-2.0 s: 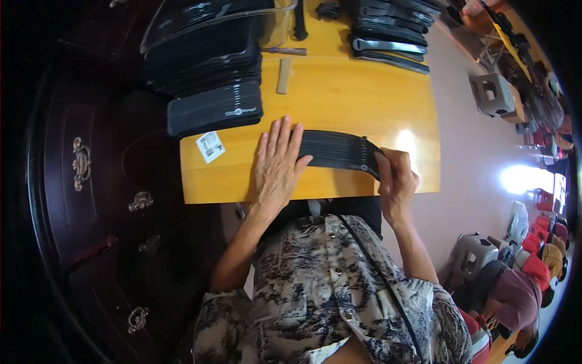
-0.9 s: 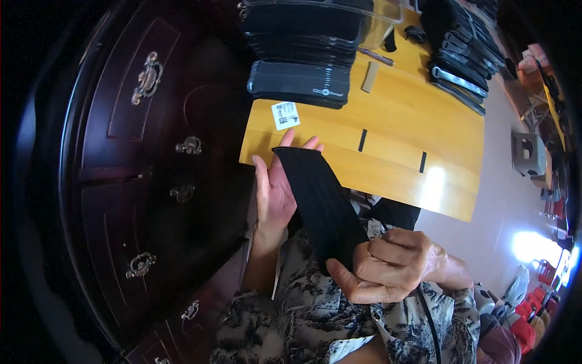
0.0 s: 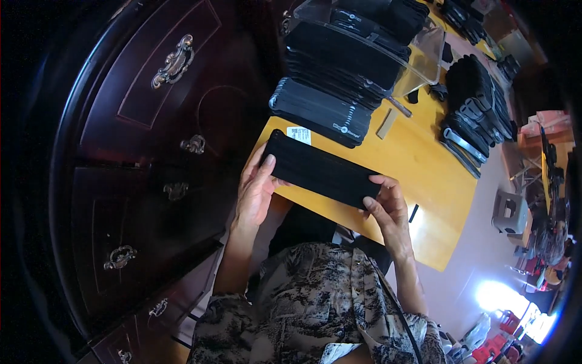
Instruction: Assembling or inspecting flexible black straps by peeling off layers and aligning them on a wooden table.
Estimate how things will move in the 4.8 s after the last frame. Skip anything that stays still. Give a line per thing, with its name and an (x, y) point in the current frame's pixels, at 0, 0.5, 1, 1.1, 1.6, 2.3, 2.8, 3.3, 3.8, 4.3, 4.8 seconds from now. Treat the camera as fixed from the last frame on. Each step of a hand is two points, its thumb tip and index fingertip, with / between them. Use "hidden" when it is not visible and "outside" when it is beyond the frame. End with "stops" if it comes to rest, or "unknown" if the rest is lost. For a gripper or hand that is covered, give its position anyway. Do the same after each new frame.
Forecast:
wide flat panel of black straps: (320, 170) (325, 121) (318, 106) (317, 107) (321, 112) (316, 117) (317, 114) (327, 116) stops
stacked bundle of black straps: (466, 146) (466, 146) (466, 146) (466, 146) (466, 146) (466, 146) (466, 146) (466, 146) (462, 145) (459, 148) (478, 148)
left hand: (273, 158)/(273, 140) (278, 105)/(277, 100) (277, 86)/(272, 81) (276, 87)/(271, 82) (279, 90)/(273, 87) (272, 94)/(266, 89) (274, 92)/(268, 85) (270, 108)/(264, 90) (327, 178)/(331, 165) (320, 173)/(323, 161) (323, 173)/(328, 161)
right hand: (364, 201)/(370, 179) (367, 149)/(371, 134) (357, 128)/(361, 115) (357, 128)/(361, 115) (357, 134)/(367, 116) (349, 141)/(367, 118) (346, 148)/(368, 115) (384, 162)/(400, 136) (457, 149)/(461, 137) (452, 148)/(457, 139) (477, 159)/(483, 150)

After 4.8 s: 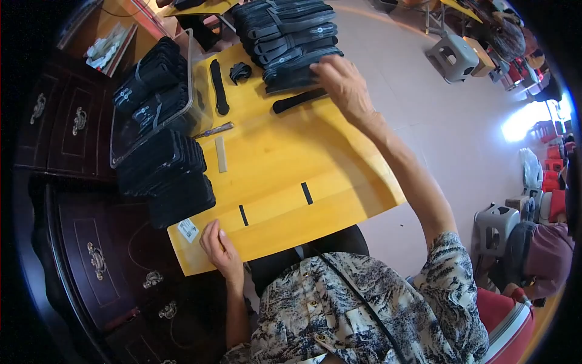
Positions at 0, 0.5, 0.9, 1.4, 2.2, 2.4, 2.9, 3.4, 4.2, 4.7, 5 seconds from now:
stacked bundle of black straps: (305, 73) (329, 49) (369, 54) (397, 111) (305, 199) (288, 208) (295, 201) (296, 198) (298, 176) (283, 188) (286, 188)
left hand: (222, 231)/(217, 221) (311, 134)/(309, 109) (328, 96)/(330, 73) (322, 91)/(325, 65) (316, 194)/(309, 172) (285, 190)/(287, 176) (260, 179)/(266, 166) (298, 194)/(317, 183) (316, 202)/(324, 190) (286, 188)/(295, 174) (285, 182)/(291, 168)
right hand: (323, 77)/(315, 66) (337, 59)/(342, 46) (367, 60)/(372, 50) (407, 102)/(395, 93) (307, 203)/(305, 195) (297, 206)/(291, 219) (304, 216)/(311, 206) (326, 213)/(318, 228) (328, 214)/(316, 227) (306, 230)/(311, 237) (309, 233)/(308, 225)

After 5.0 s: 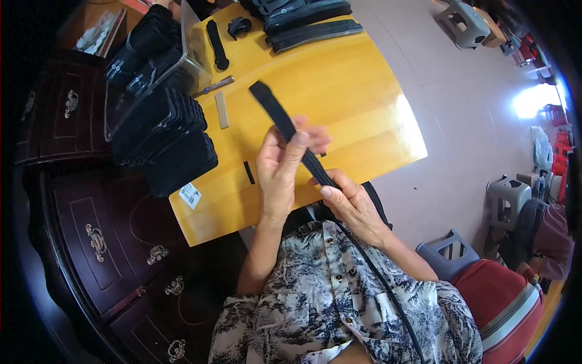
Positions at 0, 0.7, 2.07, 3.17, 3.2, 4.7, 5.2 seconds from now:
stacked bundle of black straps: (294, 137) (309, 153) (311, 169) (313, 165) (312, 166) (310, 167) (310, 185)
left hand: (292, 129)/(298, 115) (292, 128)/(298, 123) (307, 171)/(313, 163) (312, 175)/(316, 159) (312, 176)/(315, 159) (307, 171)/(314, 161) (316, 172)/(310, 154)
right hand: (321, 189)/(320, 181) (331, 185)/(336, 167) (327, 166)/(331, 156) (328, 170)/(335, 156) (328, 170)/(335, 157) (326, 169)/(333, 159) (322, 170)/(332, 163)

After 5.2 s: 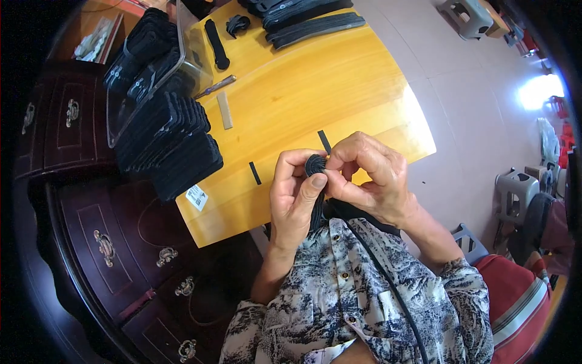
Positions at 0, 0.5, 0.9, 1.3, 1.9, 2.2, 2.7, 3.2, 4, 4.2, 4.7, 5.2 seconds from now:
stacked bundle of black straps: (316, 187) (312, 192) (315, 187) (327, 182) (318, 124) (320, 133) (310, 137) (313, 146) (312, 152) (303, 152) (300, 147) (305, 146)
left hand: (322, 174)/(316, 154) (309, 194)/(317, 169) (308, 204)/(318, 168) (327, 208)/(331, 168) (335, 199)/(325, 161) (335, 202)/(323, 167) (334, 199)/(321, 168) (338, 204)/(325, 177) (334, 203)/(322, 178) (329, 201)/(316, 177) (327, 195)/(318, 171) (332, 200)/(318, 173)
right hand: (329, 171)/(339, 165) (328, 183)/(334, 176) (328, 192)/(341, 180) (340, 196)/(346, 186) (337, 185)/(335, 181) (340, 184)/(332, 184) (334, 191)/(332, 183) (343, 201)/(337, 191) (338, 197)/(333, 191) (332, 197)/(329, 190) (333, 190)/(332, 186) (332, 191)/(327, 186)

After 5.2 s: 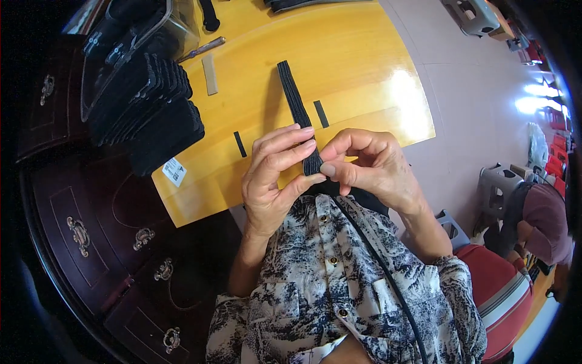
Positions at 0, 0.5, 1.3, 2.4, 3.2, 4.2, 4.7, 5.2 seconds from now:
stacked bundle of black straps: (299, 116) (301, 117) (294, 119) (308, 116) (302, 104) (301, 106) (294, 102) (323, 105)
left hand: (325, 177)/(313, 146) (326, 179)/(315, 148) (325, 179)/(314, 149) (301, 174)/(288, 150) (282, 155)/(276, 142) (280, 157)/(284, 146) (264, 158)/(278, 151) (286, 155)/(300, 146)
right hand: (327, 167)/(321, 161) (329, 171)/(323, 162) (330, 173)/(324, 164) (314, 175)/(321, 173) (287, 165)/(300, 162) (299, 169)/(314, 170) (335, 142)/(340, 149) (298, 162)/(297, 145)

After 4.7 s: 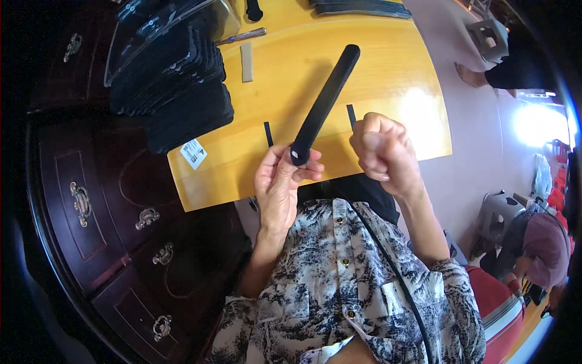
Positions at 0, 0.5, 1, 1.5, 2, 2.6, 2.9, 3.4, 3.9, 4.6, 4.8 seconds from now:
stacked bundle of black straps: (325, 103) (352, 110) (366, 108) (381, 110) (323, 120) (319, 111) (322, 112) (312, 122) (304, 134) (317, 122) (305, 123)
single dark strap with logo: hidden hidden hidden (417, 56) (461, 36) (406, 34) (403, 33) (412, 54) stops
left hand: (289, 152)/(302, 148) (310, 153)/(324, 146) (340, 150)/(355, 149) (357, 156)/(364, 148) (301, 177)/(310, 168) (302, 163)/(311, 154) (305, 165)/(317, 158) (306, 171)/(321, 157) (315, 171)/(312, 154) (314, 181)/(311, 168) (313, 184)/(306, 175)
right hand: (363, 144)/(366, 151) (323, 159)/(323, 144) (351, 145)/(348, 135) (423, 30)/(410, 34) (488, 39)/(479, 41) (440, 39)/(429, 42) (430, 39)/(431, 44) (399, 82)/(401, 75) (332, 186)/(337, 175) (329, 180)/(332, 172) (328, 180)/(329, 172)

